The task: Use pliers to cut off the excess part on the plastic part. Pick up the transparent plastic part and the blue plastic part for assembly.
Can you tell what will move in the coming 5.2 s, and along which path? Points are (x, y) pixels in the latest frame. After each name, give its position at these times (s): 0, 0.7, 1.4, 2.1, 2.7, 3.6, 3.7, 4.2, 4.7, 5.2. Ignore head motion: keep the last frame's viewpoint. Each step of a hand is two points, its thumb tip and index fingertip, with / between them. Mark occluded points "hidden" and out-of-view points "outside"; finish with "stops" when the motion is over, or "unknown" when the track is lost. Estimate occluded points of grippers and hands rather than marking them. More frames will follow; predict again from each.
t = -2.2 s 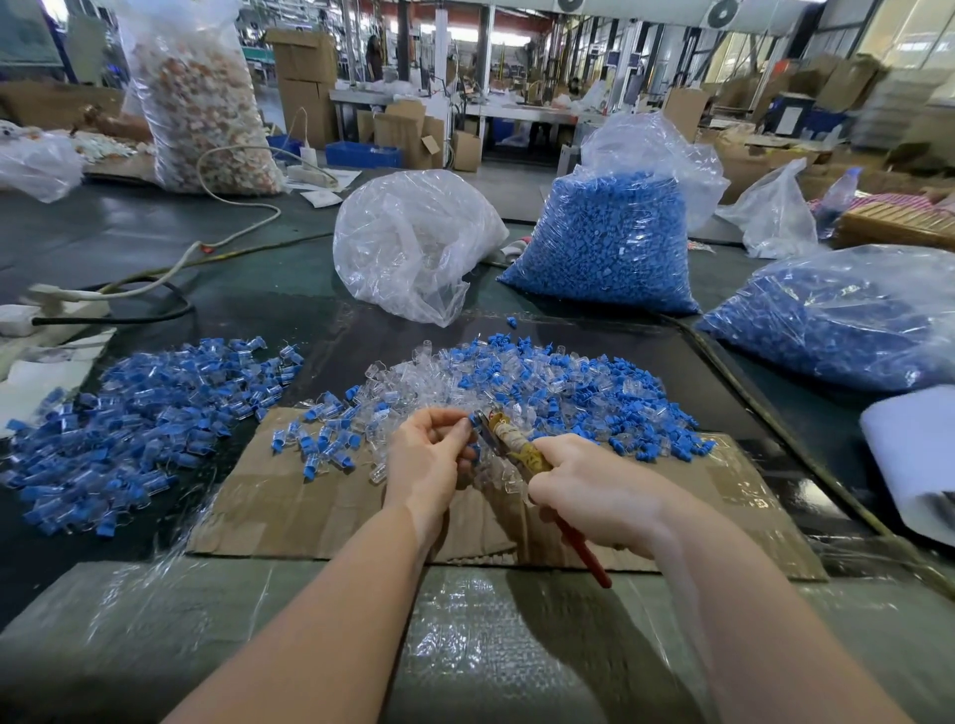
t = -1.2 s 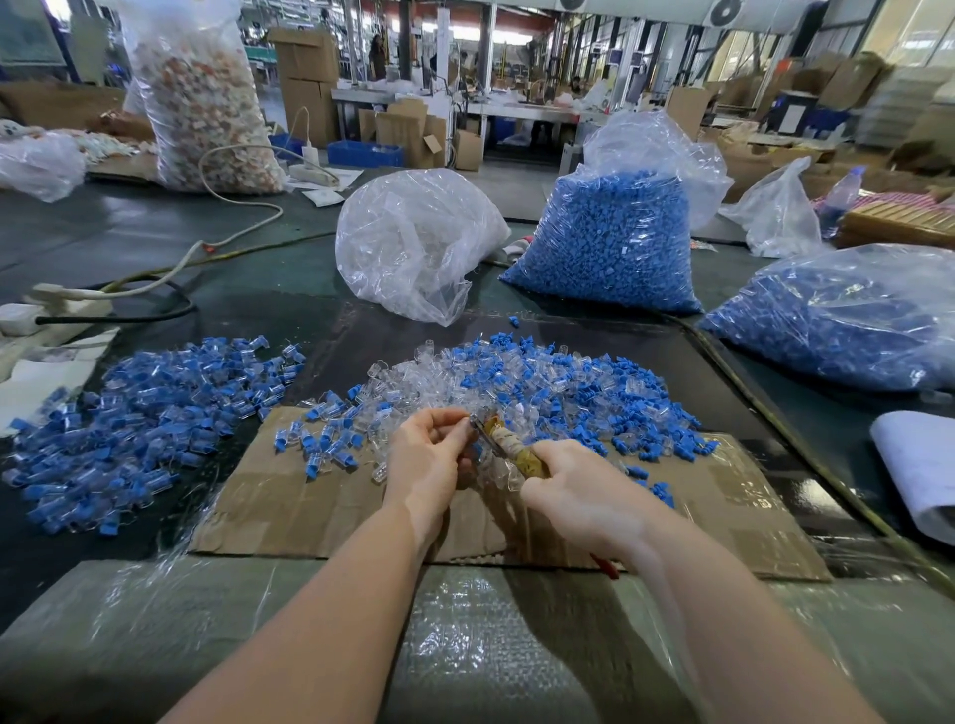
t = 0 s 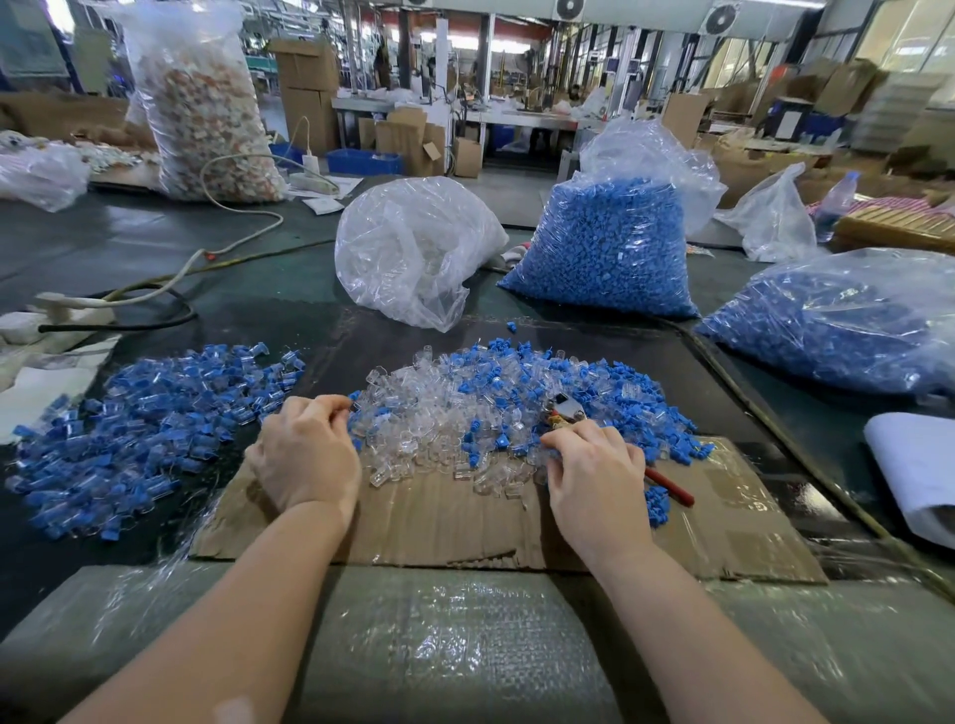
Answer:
left hand: (334, 405)/(341, 397) (518, 492)/(519, 470) (500, 475)/(507, 465) (500, 471)/(501, 461) (503, 463)/(502, 455) (502, 479)/(508, 464) (507, 482)/(509, 468) (495, 476)/(493, 477) (503, 472)/(503, 466) (496, 461)/(491, 453)
right hand: (550, 446)/(540, 438) (548, 443)/(532, 433) (494, 419)/(474, 404) (476, 411)/(482, 406) (515, 461)/(515, 458) (527, 462)/(522, 463) (524, 464)/(522, 465) (519, 473)/(525, 480) (511, 472)/(516, 479) (521, 458)/(527, 467)

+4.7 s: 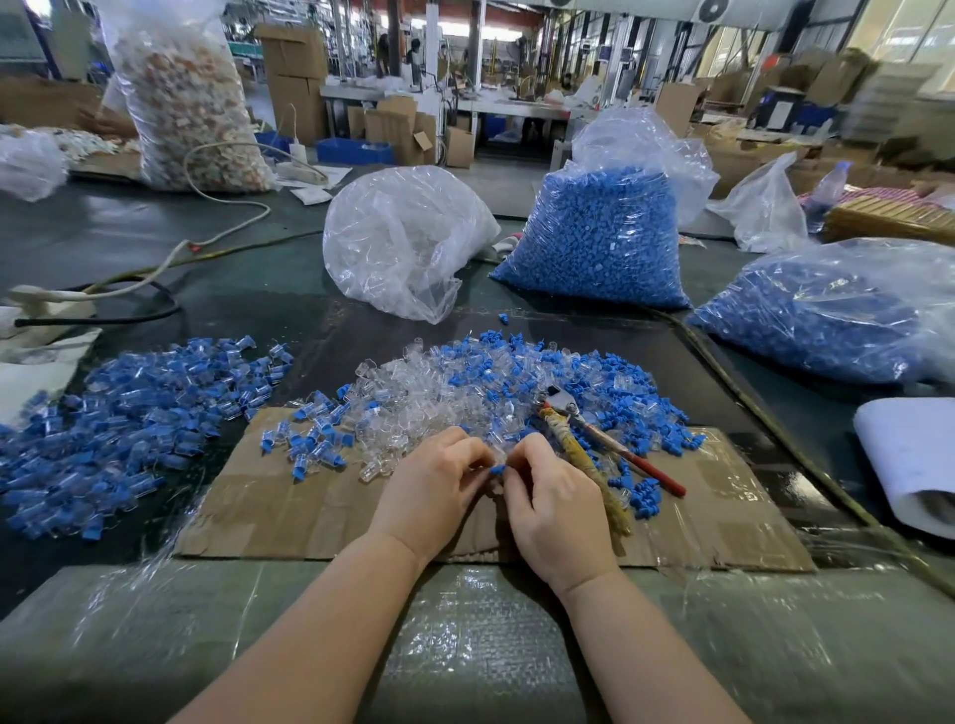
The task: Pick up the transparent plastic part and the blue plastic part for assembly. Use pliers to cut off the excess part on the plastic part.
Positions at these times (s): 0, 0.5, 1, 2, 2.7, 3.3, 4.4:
pliers with red and yellow handles: (585, 436) (585, 436) (585, 436) (585, 436) (573, 440) (523, 444) (522, 458)
small blue and clear plastic part: (497, 469) (508, 454) (498, 455) (499, 459) (492, 433) (475, 417) (472, 419)
left hand: (494, 465)/(495, 459) (488, 454)/(482, 447) (487, 452)/(495, 441) (490, 455)/(500, 450) (486, 437)/(488, 431) (468, 420)/(468, 412) (463, 420)/(463, 414)
right hand: (502, 466)/(508, 473) (513, 451)/(519, 460) (504, 454)/(515, 469) (490, 470)/(490, 446) (574, 464)/(607, 443) (533, 469)/(543, 478) (542, 487)/(536, 480)

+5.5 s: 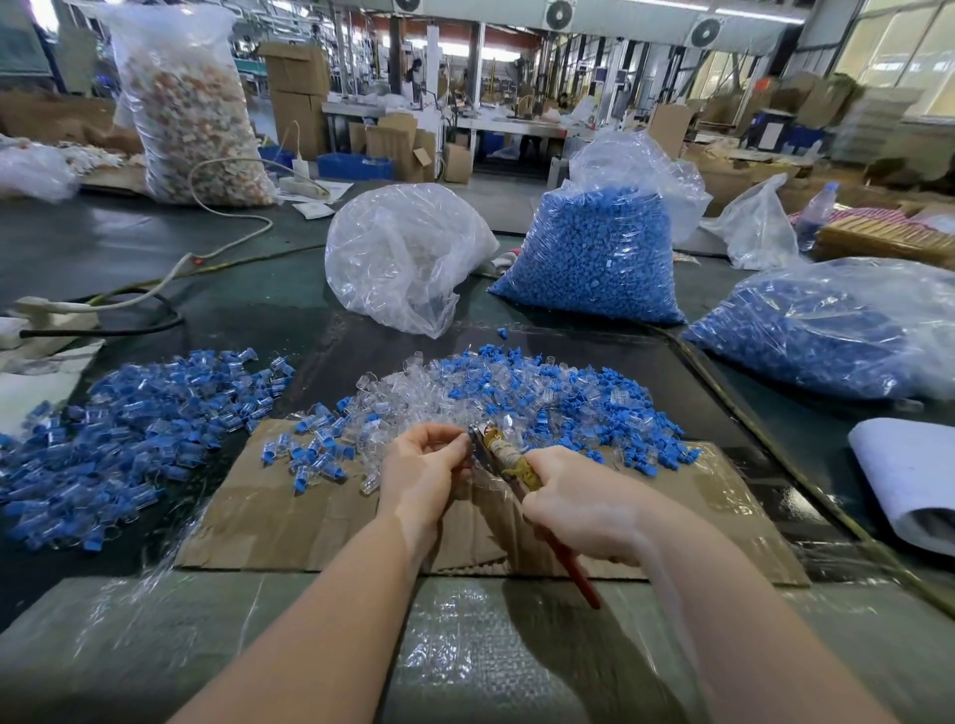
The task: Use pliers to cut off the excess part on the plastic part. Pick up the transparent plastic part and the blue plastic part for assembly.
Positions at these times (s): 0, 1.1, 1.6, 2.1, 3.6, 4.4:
pliers with red and yellow handles: (521, 473) (516, 475) (558, 433) (586, 446) (594, 452) (594, 452)
left hand: (465, 438)/(467, 434) (462, 439)/(462, 434) (452, 428)/(455, 424) (336, 415)/(338, 407) (490, 470)/(497, 470) (490, 469)/(497, 465)
right hand: (529, 494)/(524, 501) (530, 487)/(508, 487) (542, 461)/(553, 427) (560, 447)/(592, 428) (534, 460)/(528, 457) (535, 464)/(521, 455)

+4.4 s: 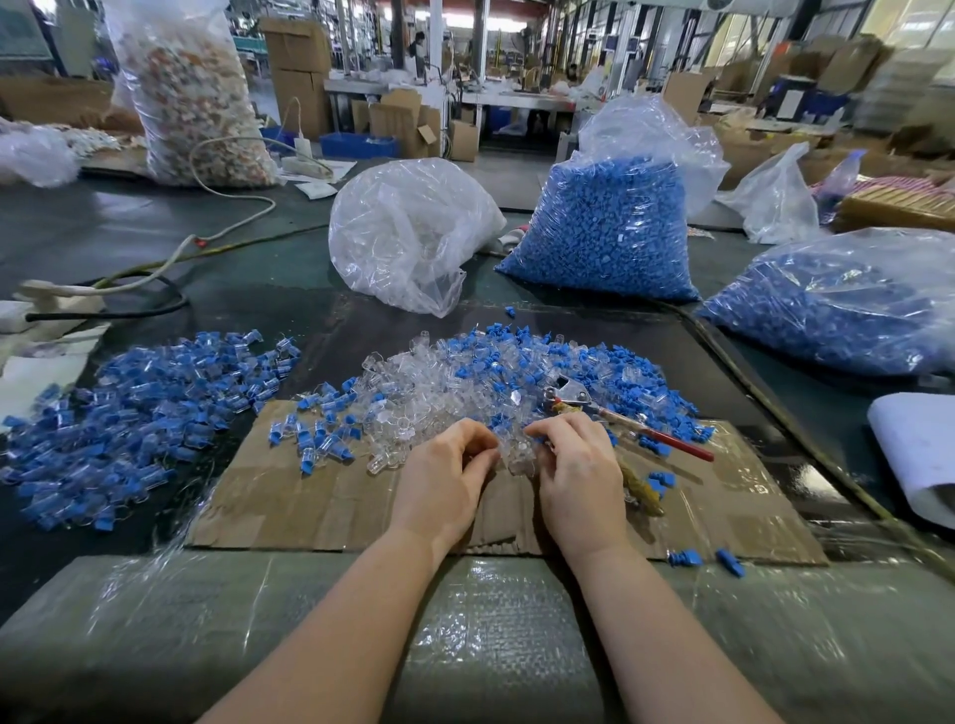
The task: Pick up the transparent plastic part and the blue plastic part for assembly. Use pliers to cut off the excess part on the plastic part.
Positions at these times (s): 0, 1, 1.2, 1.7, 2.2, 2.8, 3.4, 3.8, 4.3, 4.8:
pliers with red and yellow handles: (609, 430) (609, 430) (609, 430) (609, 430) (609, 430) (585, 428) (526, 428) (523, 430) (522, 424) (519, 422)
small blue and clear plastic part: hidden (500, 446) (499, 448) (497, 450) (499, 447) (487, 427) (476, 399) (471, 401) (473, 401) (462, 397)
left hand: (498, 449)/(505, 445) (490, 443)/(500, 439) (488, 441)/(500, 437) (487, 442)/(499, 438) (493, 446)/(494, 442) (484, 431)/(485, 428) (471, 398)/(471, 400) (461, 399)/(466, 401) (464, 397)/(468, 401) (453, 394)/(458, 396)
right hand: (544, 444)/(530, 435) (500, 457)/(499, 438) (504, 458)/(490, 430) (496, 454)/(489, 433) (505, 456)/(498, 432) (585, 441)/(615, 426) (529, 447)/(537, 461) (529, 448)/(533, 457) (522, 440)/(530, 455) (497, 440)/(506, 441)

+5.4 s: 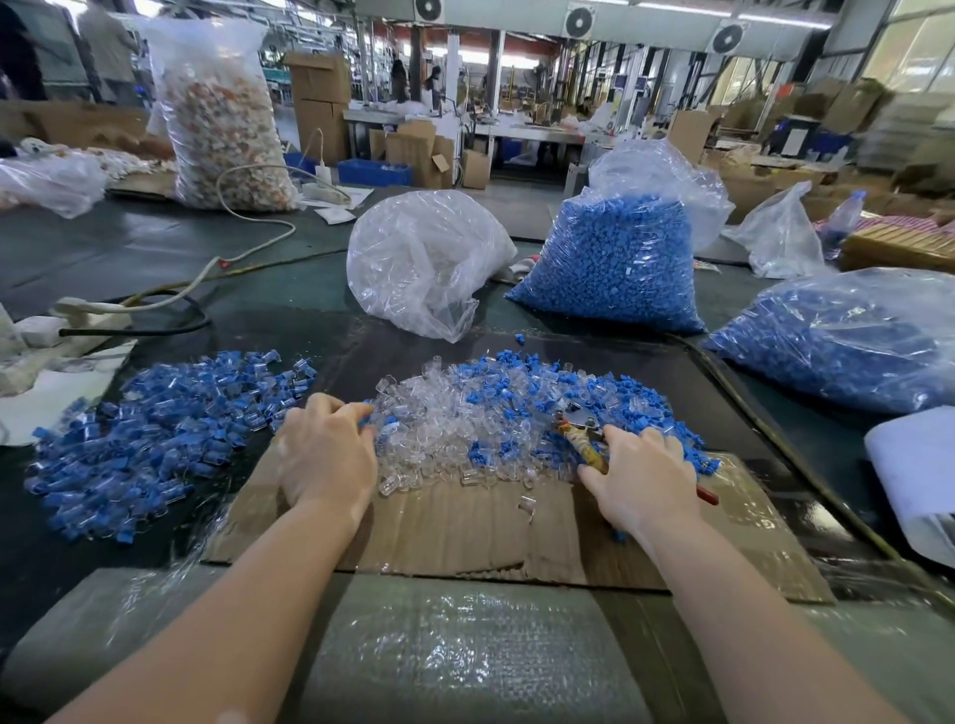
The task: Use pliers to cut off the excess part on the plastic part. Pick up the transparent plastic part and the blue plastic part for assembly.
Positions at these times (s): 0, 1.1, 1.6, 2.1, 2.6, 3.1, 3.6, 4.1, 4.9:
pliers with red and yellow handles: (591, 451) (613, 453) stops
left hand: (366, 415)/(363, 399) (518, 478)/(516, 465) (516, 478)/(513, 468) (515, 477)/(511, 470) (503, 473)/(507, 462) (504, 479)/(510, 470) stops
right hand: (577, 456)/(604, 433) (565, 443)/(549, 430) (547, 445)/(546, 444) (547, 455)/(544, 462) (540, 490)/(540, 473) (554, 478)/(543, 475) (549, 478)/(539, 472) (550, 480)/(539, 468) (548, 491)/(541, 480)

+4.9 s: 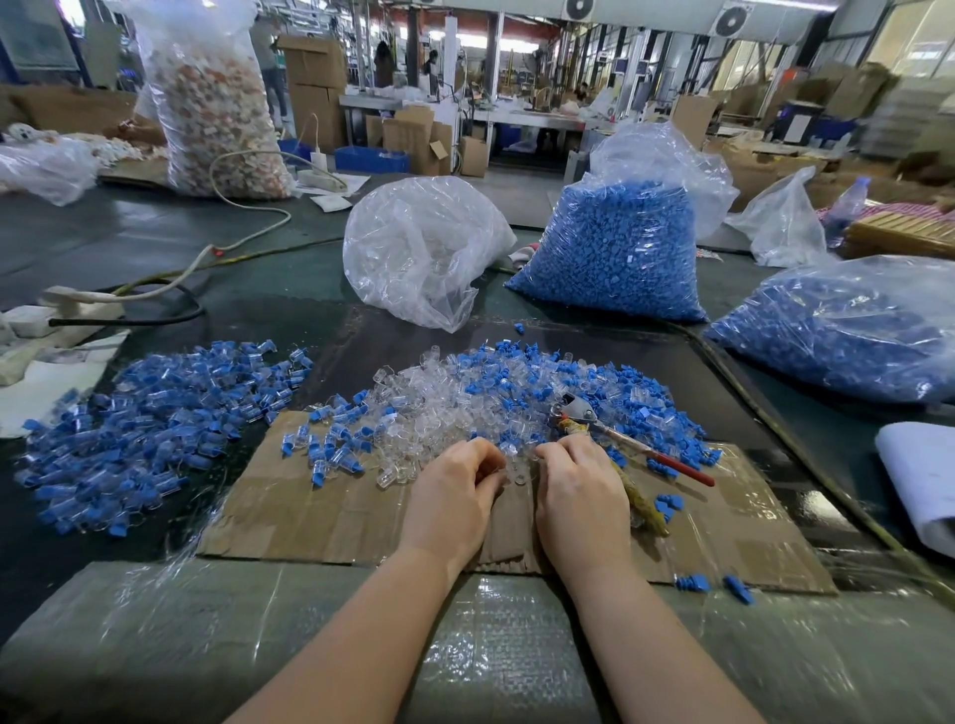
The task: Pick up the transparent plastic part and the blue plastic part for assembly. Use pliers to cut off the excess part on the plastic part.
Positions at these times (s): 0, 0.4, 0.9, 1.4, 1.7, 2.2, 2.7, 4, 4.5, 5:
pliers with red and yellow handles: (613, 443) (613, 443) (613, 443) (613, 443) (613, 443) (613, 443) (613, 443) (594, 437) (550, 466) (546, 471)
small blue and clear plastic part: hidden hidden hidden hidden (518, 465) (514, 470) (515, 472) (507, 449) (495, 426) (493, 432)
left hand: (504, 468)/(509, 463) (507, 468)/(510, 458) (508, 467)/(511, 460) (508, 466)/(509, 465) (505, 464)/(508, 468) (505, 470)/(514, 466) (509, 467)/(518, 466) (501, 450)/(502, 450) (487, 428)/(494, 431) (487, 432)/(493, 435)
right hand: (548, 483)/(541, 472) (574, 438)/(570, 435) (630, 450)/(596, 431) (589, 419)/(597, 429) (536, 468)/(521, 454) (519, 470)/(526, 482) (510, 484)/(511, 461) (589, 441)/(615, 443) (540, 497)/(545, 500) (555, 522)/(540, 509)

